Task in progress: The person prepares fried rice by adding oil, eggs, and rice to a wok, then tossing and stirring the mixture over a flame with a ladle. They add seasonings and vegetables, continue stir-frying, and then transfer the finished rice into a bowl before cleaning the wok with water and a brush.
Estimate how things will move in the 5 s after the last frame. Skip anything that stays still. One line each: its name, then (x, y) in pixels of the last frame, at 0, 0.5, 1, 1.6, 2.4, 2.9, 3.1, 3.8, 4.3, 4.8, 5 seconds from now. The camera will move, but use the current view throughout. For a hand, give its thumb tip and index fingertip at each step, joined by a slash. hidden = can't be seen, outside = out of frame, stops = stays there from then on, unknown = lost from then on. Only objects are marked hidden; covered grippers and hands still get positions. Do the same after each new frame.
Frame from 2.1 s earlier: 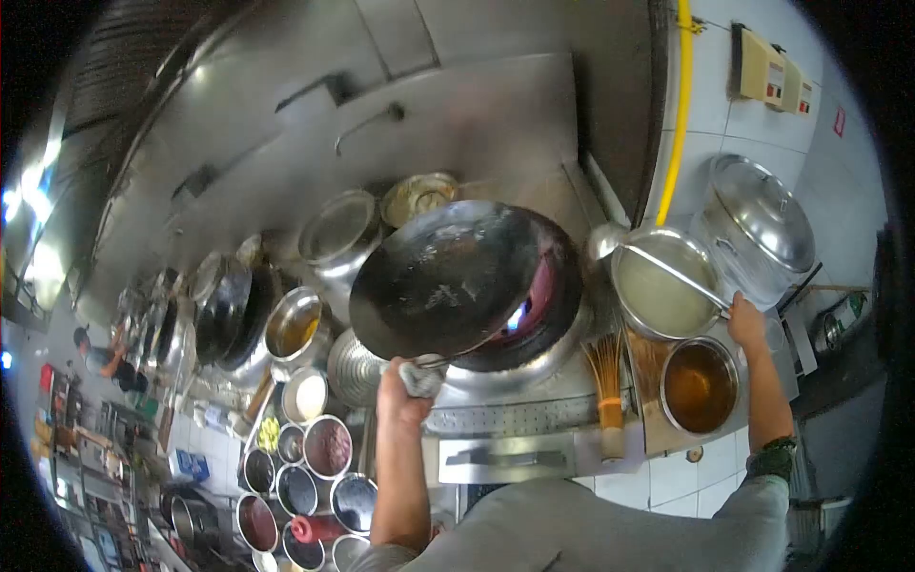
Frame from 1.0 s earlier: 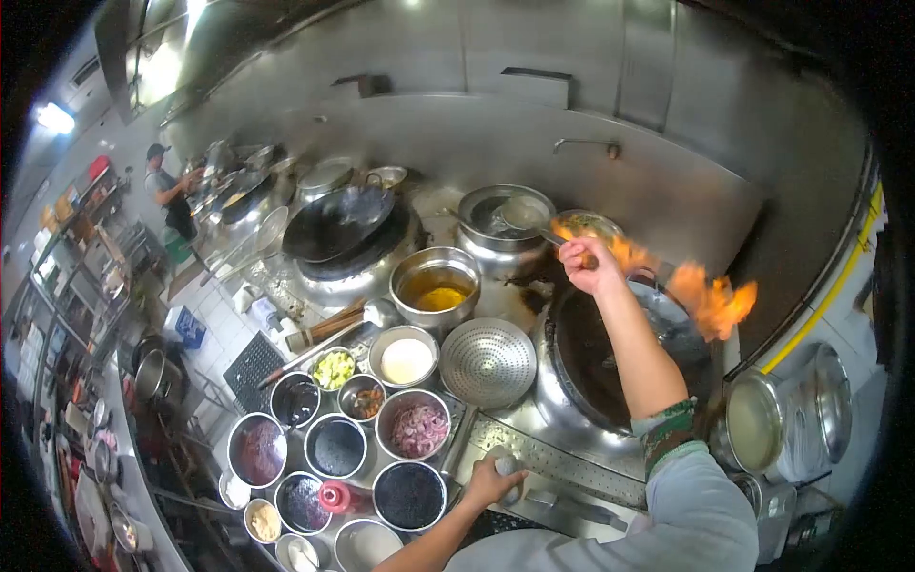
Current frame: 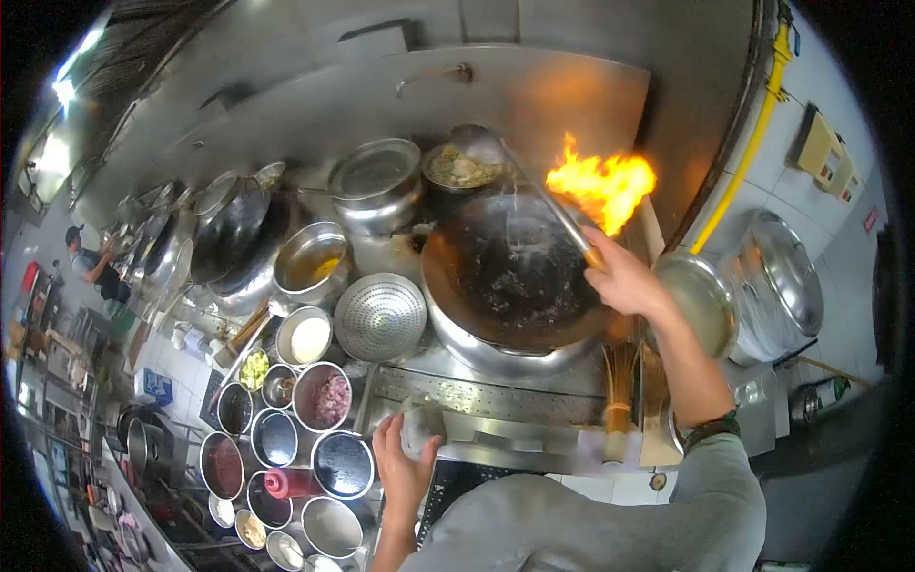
steel ladle with wooden handle: (526, 179) (371, 186) (424, 161) (654, 257) hidden hidden hidden (687, 334) (687, 334) hidden hidden
small steel vegetable bowl: hidden hidden hidden hidden outside outside outside (351, 525) (500, 233) outside outside
chopped green vegetables: hidden hidden hidden hidden outside outside outside (415, 404) (521, 276) stops
left hand: (434, 442)/(401, 418) (319, 465)/(302, 451) (417, 405)/(405, 384) (558, 360)/(549, 353) (366, 471)/(340, 460) outside outside outside outside outside outside
right hand: (586, 267)/(583, 224) (385, 209)/(389, 206) (474, 170)/(474, 173) (718, 320)/(706, 298) (693, 370)/(693, 345) (419, 544)/(421, 522) (346, 565)/(339, 544) (412, 524)/(409, 492) (531, 247)/(566, 204) outside outside

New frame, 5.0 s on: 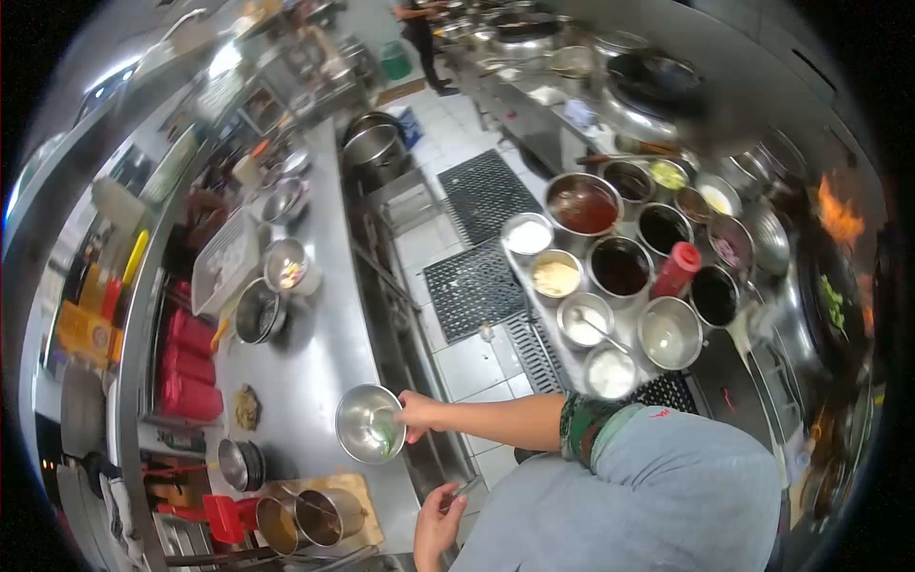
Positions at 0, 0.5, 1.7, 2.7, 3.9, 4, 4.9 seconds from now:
small steel vegetable bowl: (370, 423) (291, 385) hidden hidden hidden hidden hidden
wire mesh strainer with green-banded handle: (572, 61) (572, 61) (572, 61) (520, 16) (526, 27) stops
perforated steel skimmer: hidden hidden (477, 36) (477, 36) (477, 36) (476, 36) (462, 23)
left hand: (469, 500)/(460, 490) (398, 388)/(396, 383) (379, 131)/(380, 134) (414, 93)/(415, 96) (439, 44)/(442, 48) (443, 42)/(446, 45) (434, 30)/(435, 31)
right hand: (392, 419)/(401, 406) (428, 202)/(429, 203) (497, 70)/(502, 79) (502, 17)/(505, 16) (505, 19)/(507, 20) (503, 18)/(506, 20) (497, 19)/(498, 20)

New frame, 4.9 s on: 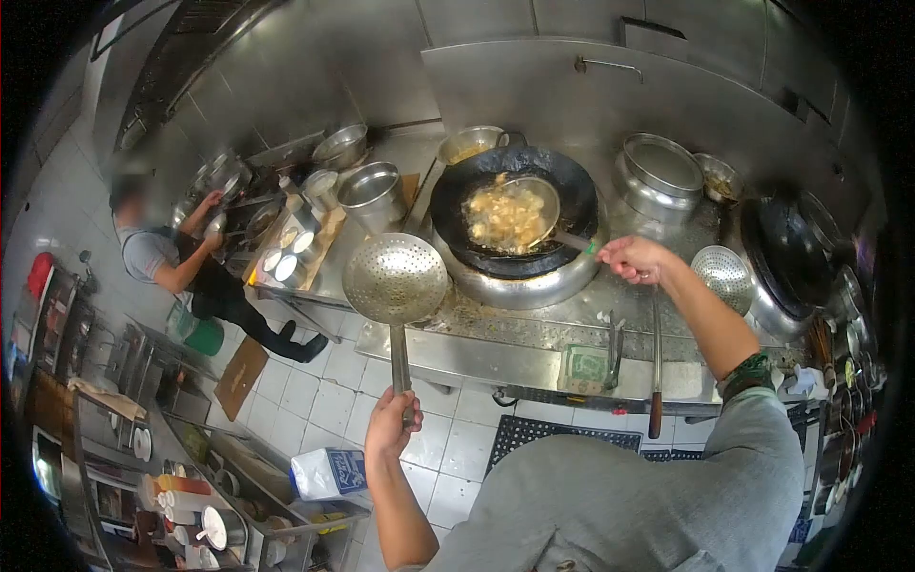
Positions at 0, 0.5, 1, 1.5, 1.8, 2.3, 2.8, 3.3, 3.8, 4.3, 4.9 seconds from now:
wire mesh strainer with green-banded handle: (523, 212) (500, 202) (526, 179) (541, 146) (528, 132) (543, 204) (498, 187) (456, 188) (420, 190) (542, 155) (505, 195)
perforated steel skimmer: (395, 279) (386, 260) (409, 211) (476, 210) (468, 207) (402, 252) (416, 278) (417, 273) (407, 278) (391, 295) (404, 394)
golden fried meat pieces: (506, 216) (494, 205) (522, 181) (487, 216) (479, 211) (407, 259) (419, 282) (418, 279) (406, 283) (380, 302) (399, 393)
left hand: (410, 394)/(410, 392) (411, 386)/(411, 384) (434, 317)/(430, 318) (481, 271)/(488, 280) (470, 274)/(477, 282) (407, 366)/(410, 369) (422, 376)/(426, 378) (426, 365)/(430, 367) (416, 371)/(423, 371) (425, 415)/(430, 403) (488, 519)/(485, 500)
right hand: (606, 260)/(603, 259) (601, 273)/(592, 270) (624, 268)/(615, 262) (611, 248)/(604, 239) (607, 233)/(601, 225) (610, 262)/(609, 265) (577, 268)/(571, 263) (551, 277)/(540, 271) (525, 295)/(516, 285) (613, 244)/(605, 234) (581, 239)/(575, 238)

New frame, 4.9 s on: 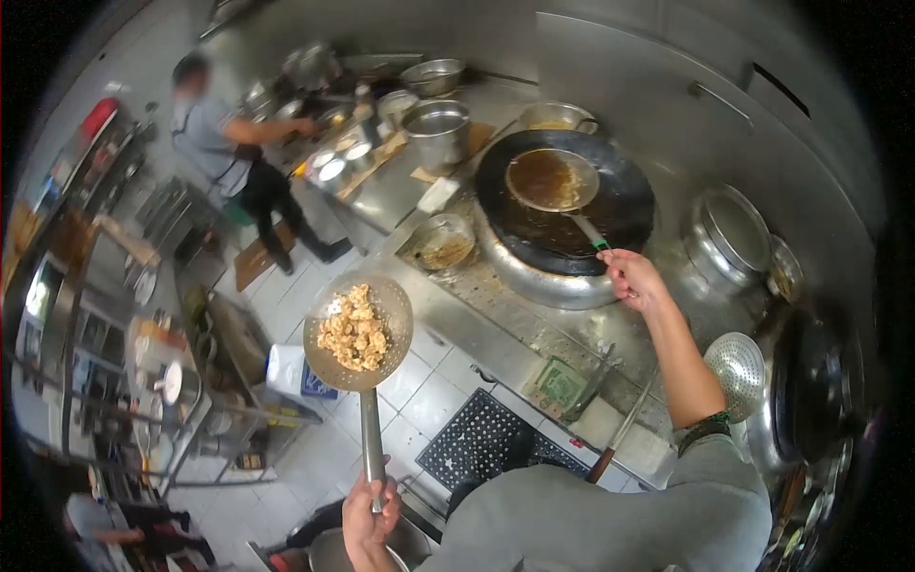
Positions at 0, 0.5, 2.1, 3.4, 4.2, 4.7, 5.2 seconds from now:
wire mesh strainer with green-banded handle: (552, 180) (543, 274) hidden (806, 283) hidden hidden hidden
perforated steel skimmer: (357, 332) (245, 540) hidden (438, 236) stops
golden fried meat pieces: (353, 329) (244, 531) hidden hidden hidden outside outside
left hand: (375, 481)/(385, 462) outside unknown
right hand: (608, 259)/(602, 256) (571, 349)/(555, 333) unknown

